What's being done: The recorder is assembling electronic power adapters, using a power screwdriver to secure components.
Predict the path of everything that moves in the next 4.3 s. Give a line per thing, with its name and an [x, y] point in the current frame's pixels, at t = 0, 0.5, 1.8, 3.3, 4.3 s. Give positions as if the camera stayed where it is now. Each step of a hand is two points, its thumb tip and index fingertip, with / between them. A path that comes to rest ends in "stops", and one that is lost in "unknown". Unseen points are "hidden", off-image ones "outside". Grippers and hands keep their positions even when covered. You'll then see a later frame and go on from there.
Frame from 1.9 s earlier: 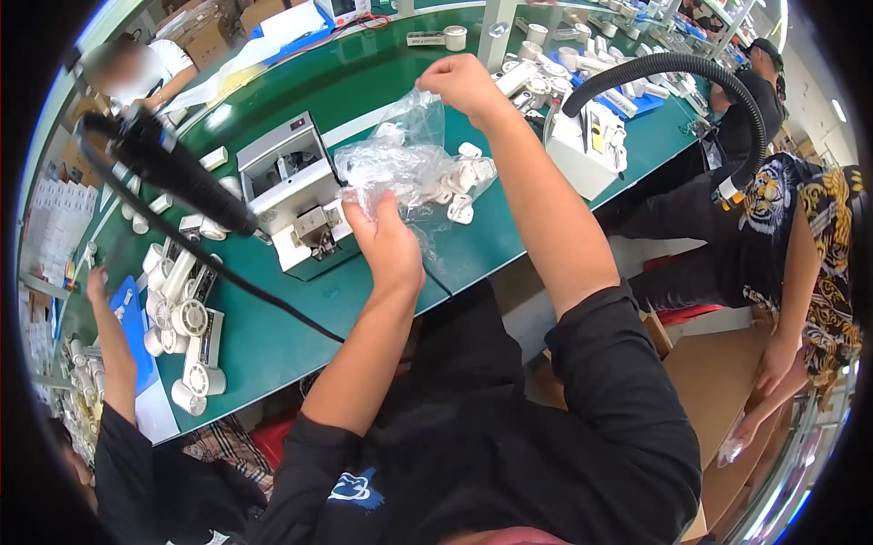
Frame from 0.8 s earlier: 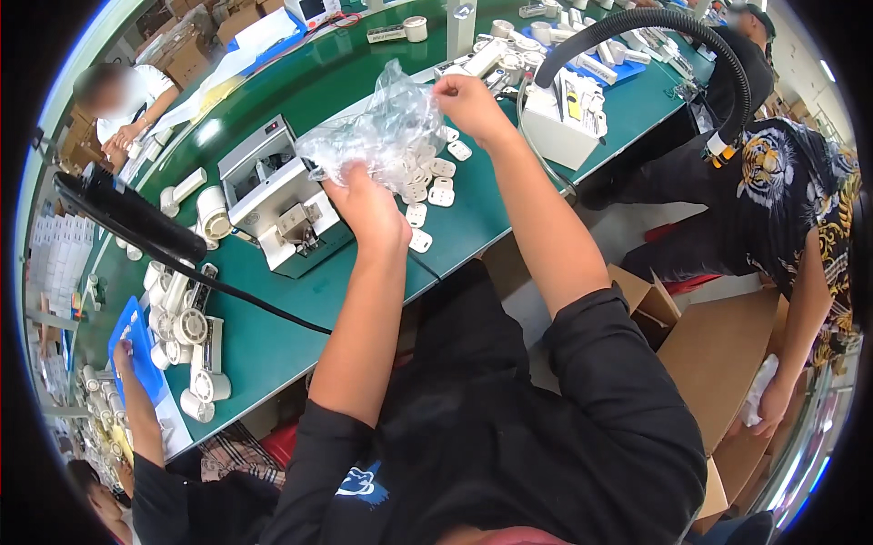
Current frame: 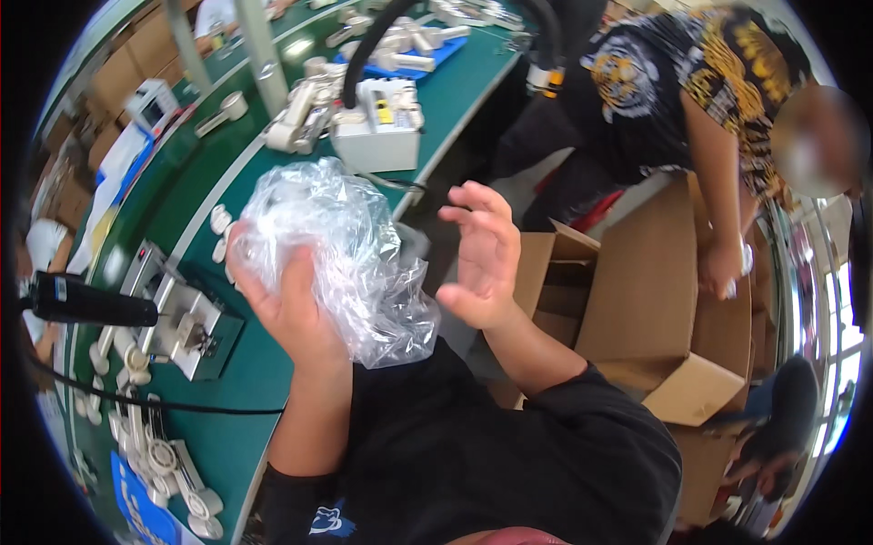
clear plastic bag: [338, 259] [530, 227] [606, 138] hidden hidden
white handheld fan body: [222, 113] [222, 113] [222, 113] [222, 113] [280, 272]
left hand: [304, 248]/[261, 224] [547, 268]/[527, 195] [307, 303]/[304, 288] [240, 466]/[249, 476] [239, 380]/[224, 347]
right hand: [438, 296]/[477, 208] [536, 222]/[525, 202] [612, 138]/[615, 137] [399, 261]/[391, 256] [288, 276]/[277, 254]

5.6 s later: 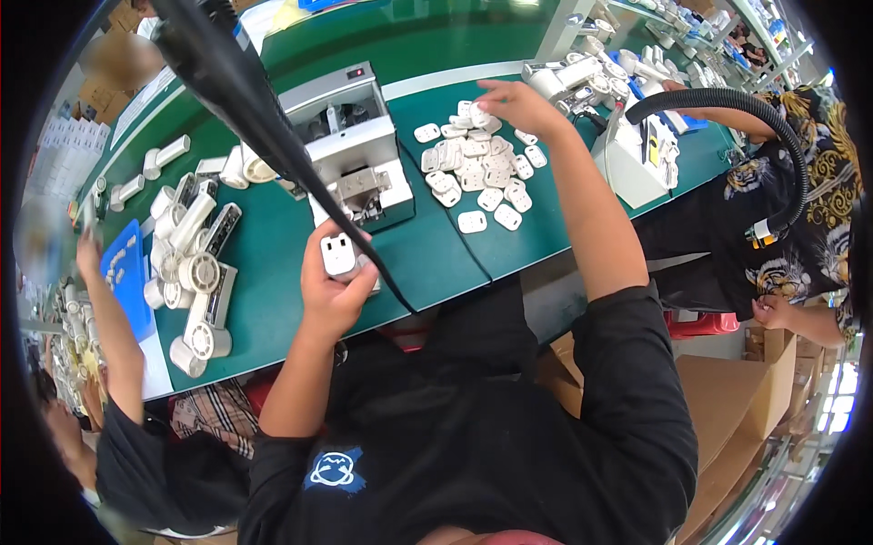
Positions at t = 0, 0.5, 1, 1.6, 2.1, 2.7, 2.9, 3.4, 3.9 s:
white handheld fan body: [340, 258] [396, 285] [364, 282] [373, 279] [399, 268] [408, 273] [370, 288] [393, 274] [408, 272]
white end cap: [482, 112] [371, 293] [340, 280] [351, 278] [381, 263] [390, 269] [346, 285] [370, 272] [385, 270]
black electric screwdriver: [239, 89] [239, 89] [311, 82] [415, 100] [354, 134] [328, 192] [404, 73] [360, 179] [274, 243]
left hand: [373, 266]/[343, 218] [394, 319]/[396, 249] [370, 304]/[339, 255] [386, 298]/[344, 249] [412, 281]/[374, 233] [418, 296]/[382, 243] [378, 311]/[343, 258] [409, 303]/[359, 233] [419, 296]/[371, 236]
right hand: [483, 105]/[482, 103] [369, 300]/[339, 289] [250, 136]/[263, 72] [340, 156]/[344, 95] [324, 184]/[311, 65] [360, 237]/[301, 67] [329, 134]/[337, 63] [469, 191]/[378, 46] [353, 312]/[309, 138]

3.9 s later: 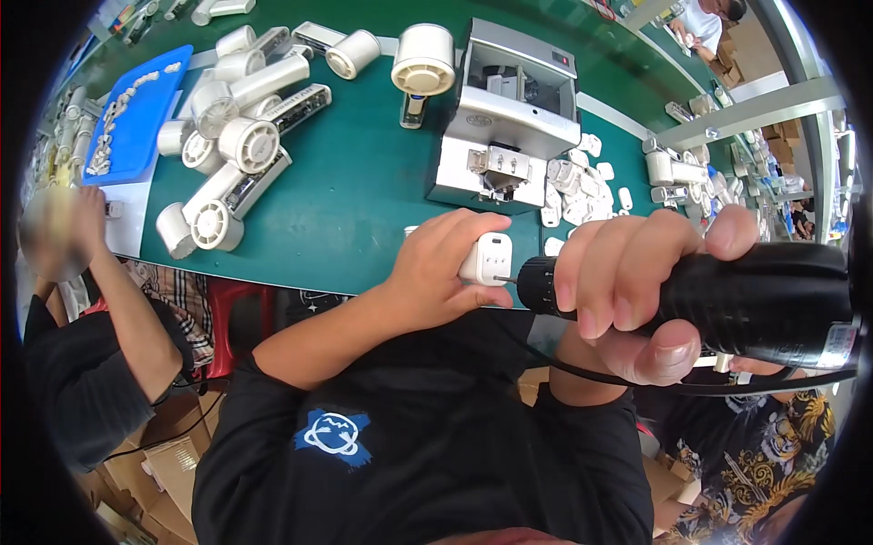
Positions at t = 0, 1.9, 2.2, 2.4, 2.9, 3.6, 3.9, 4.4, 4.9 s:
black electric screwdriver: [709, 297] [630, 112] stops
left hand: [508, 299]/[504, 220] [355, 2]/outside outside [275, 110]/[296, 125] [396, 201]/[370, 229] [298, 291]/[289, 302] [289, 302]/[281, 315] [356, 263]/[357, 254] [339, 319]/[347, 299]
right hand: [678, 368]/[731, 212] [597, 159]/[599, 147] [676, 266]/[662, 256] [631, 341]/[625, 329] [491, 333]/[505, 310] [496, 348]/[503, 346] [522, 353]/[520, 365] [481, 280]/[489, 262] [503, 321]/[508, 299]

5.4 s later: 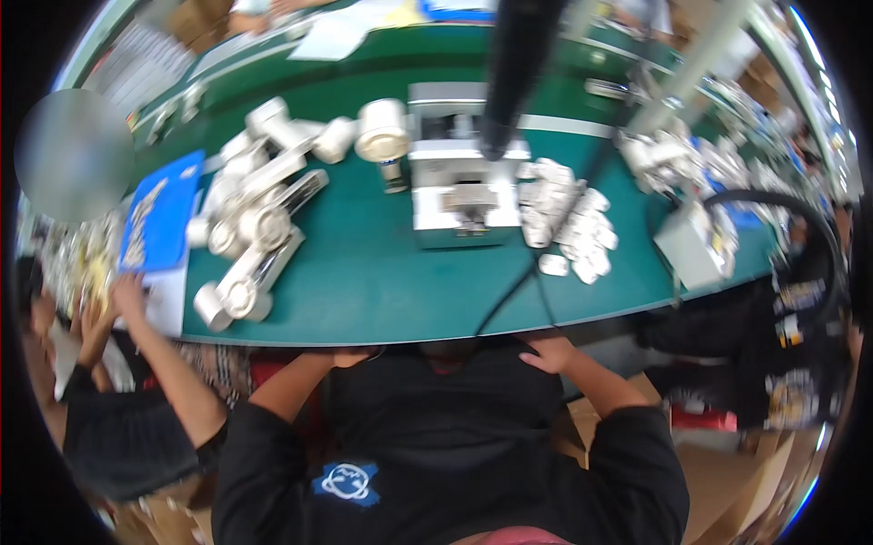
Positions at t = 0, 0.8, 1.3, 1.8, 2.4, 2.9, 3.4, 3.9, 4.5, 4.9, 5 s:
white handheld fan body: [610, 89] [610, 89] [610, 89] [610, 89] [610, 89] [610, 89] [610, 89] [612, 91] [643, 201] [502, 305] [493, 289]
left hand: [372, 350]/[378, 337] [423, 541]/[461, 514] outside [459, 443]/[575, 448] [461, 536]/[605, 492] [416, 412]/[433, 368] [401, 342]/[398, 326] [379, 300]/[382, 286] [395, 390]/[407, 388] [486, 305]/[496, 251] [484, 311]/[493, 251]
right hand: [523, 358]/[516, 333] [498, 318]/[505, 303] [533, 317]/[528, 312] [535, 313]/[531, 301] [537, 321]/[537, 314] [521, 375]/[534, 348] [515, 389]/[511, 371] [574, 87]/[575, 70] [660, 194]/[671, 161] [518, 310]/[498, 277] [548, 275]/[538, 240]

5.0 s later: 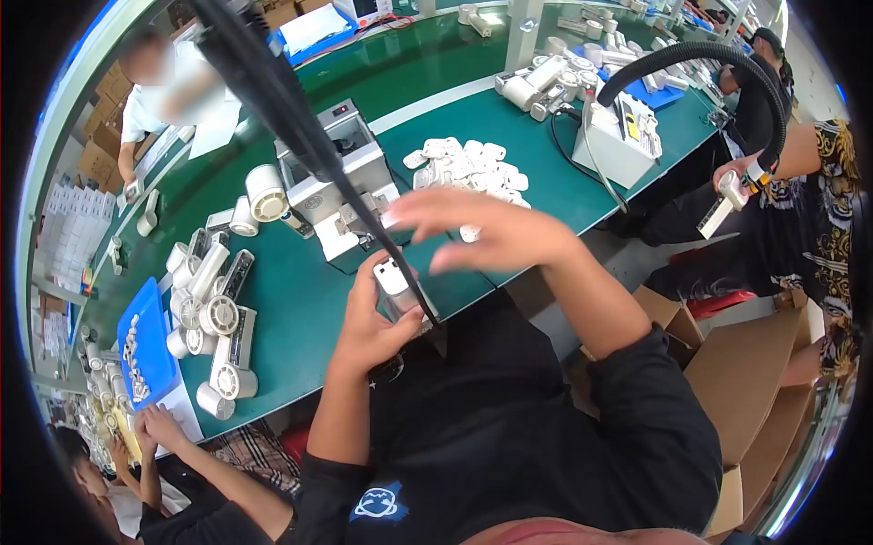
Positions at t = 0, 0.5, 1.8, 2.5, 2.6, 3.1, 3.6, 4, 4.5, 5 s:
black electric screwdriver: [273, 95] [273, 95] [333, 126] [288, 155] [287, 149] [335, 112] [318, 145] [248, 207] [254, 191] [334, 76]
white handheld fan body: [400, 290] [370, 281] [345, 299] [362, 291] [362, 291] [342, 296] [358, 293] [374, 290] [376, 288] [150, 182]
white end cap: [469, 233] [444, 219] [348, 294] [364, 287] [364, 287] [341, 294] [358, 289] [373, 285] [376, 284] [161, 167]
left hand: [413, 312]/[389, 256] [417, 295]/[370, 243] [372, 311]/[350, 265] [395, 300]/[362, 253] [394, 301]/[359, 252] [364, 324]/[347, 267] [388, 315]/[356, 264] [405, 312]/[369, 261] [407, 310]/[373, 260] [181, 185]/[170, 160]
right hand: [443, 250]/[411, 225] [451, 213]/[443, 209] [319, 196]/[317, 143] [275, 239]/[276, 108] [280, 246]/[279, 114] [315, 177]/[320, 122] [299, 183]/[299, 77] [281, 272]/[271, 112] [313, 259]/[284, 107] [394, 201]/[385, 144]

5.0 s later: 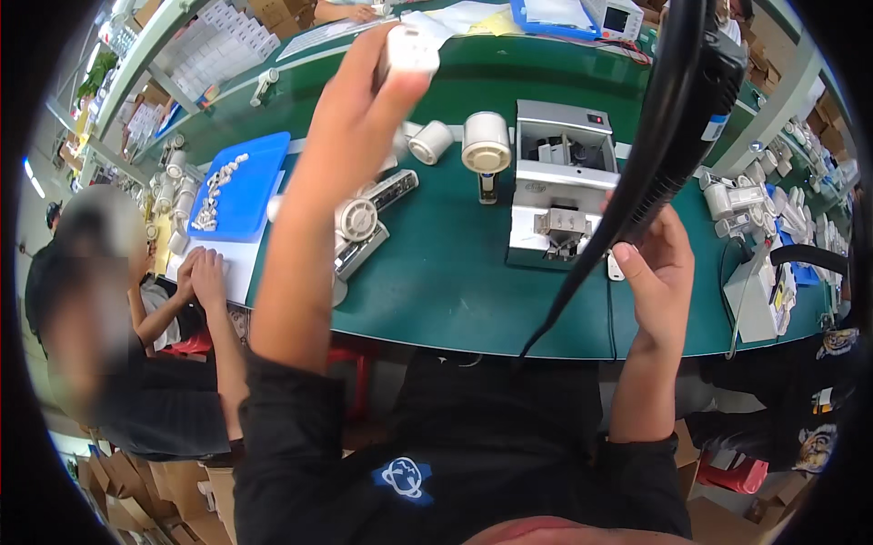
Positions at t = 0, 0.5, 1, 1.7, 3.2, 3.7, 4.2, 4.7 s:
black electric screwdriver: [675, 129] [598, 88] stops
white handheld fan body: [405, 57] [430, 81] [454, 106] stops
left hand: [428, 84]/[413, 49] [413, 105]/[422, 81] [382, 154]/[397, 172] [495, 278]/[495, 271] [502, 285]/[503, 276] stops
right hand: [617, 249]/[634, 192] [642, 300]/[642, 290] [659, 282]/[674, 268] [658, 282]/[664, 274] [660, 287]/[664, 281] [658, 287]/[662, 280] [656, 288]/[661, 279] [647, 289]/[656, 275]

